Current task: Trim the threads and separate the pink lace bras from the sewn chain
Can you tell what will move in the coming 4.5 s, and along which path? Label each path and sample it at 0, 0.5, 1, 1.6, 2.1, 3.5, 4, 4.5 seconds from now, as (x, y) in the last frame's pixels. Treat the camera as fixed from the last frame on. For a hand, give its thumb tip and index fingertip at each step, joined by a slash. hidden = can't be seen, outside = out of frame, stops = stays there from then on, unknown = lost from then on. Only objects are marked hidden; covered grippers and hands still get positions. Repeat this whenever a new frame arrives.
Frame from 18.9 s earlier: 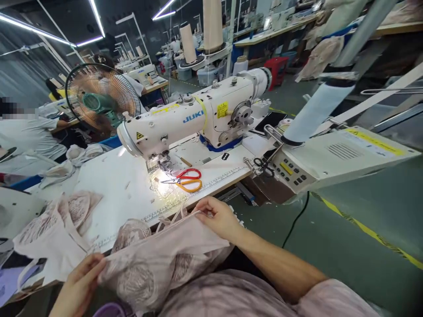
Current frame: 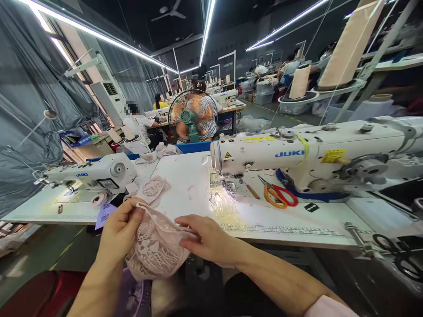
pink lace bra: (155, 245) (198, 231) (195, 217) (204, 224) (204, 237) hidden hidden (197, 228)
left hand: (146, 208)/(144, 208) (181, 207)/(176, 210) (205, 224)/(207, 220) (197, 218)/(198, 210) (183, 220)/(190, 218) unknown
right hand: (180, 242)/(173, 228) (217, 225)/(215, 226) (194, 184)/(187, 183) (201, 199)/(201, 193) (260, 288)/(261, 282) (269, 186)/(270, 182) (272, 187)/(274, 185) (263, 177)/(265, 178)

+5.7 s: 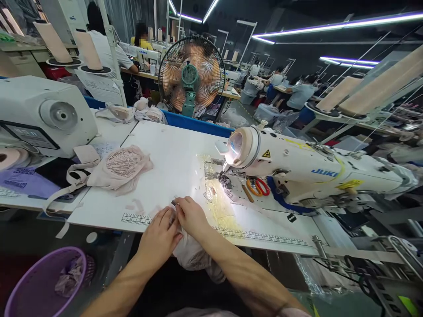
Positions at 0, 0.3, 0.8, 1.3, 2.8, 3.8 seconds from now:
pink lace bra: (188, 247) (188, 249) (188, 249) (189, 246) (171, 242) (170, 245)
small dark blade: (174, 203) (170, 205) (172, 206) hidden (183, 235) (163, 199)
left hand: (176, 228)/(177, 215) (178, 229)/(174, 213) (178, 228)/(175, 214) (179, 228)/(176, 214) (160, 217)/(159, 200) (158, 249)/(166, 223)
right hand: (177, 207)/(172, 202) (174, 208)/(169, 205) (177, 211)/(174, 212) (189, 218)/(184, 218) (187, 238)/(183, 241) (166, 202)/(164, 204)

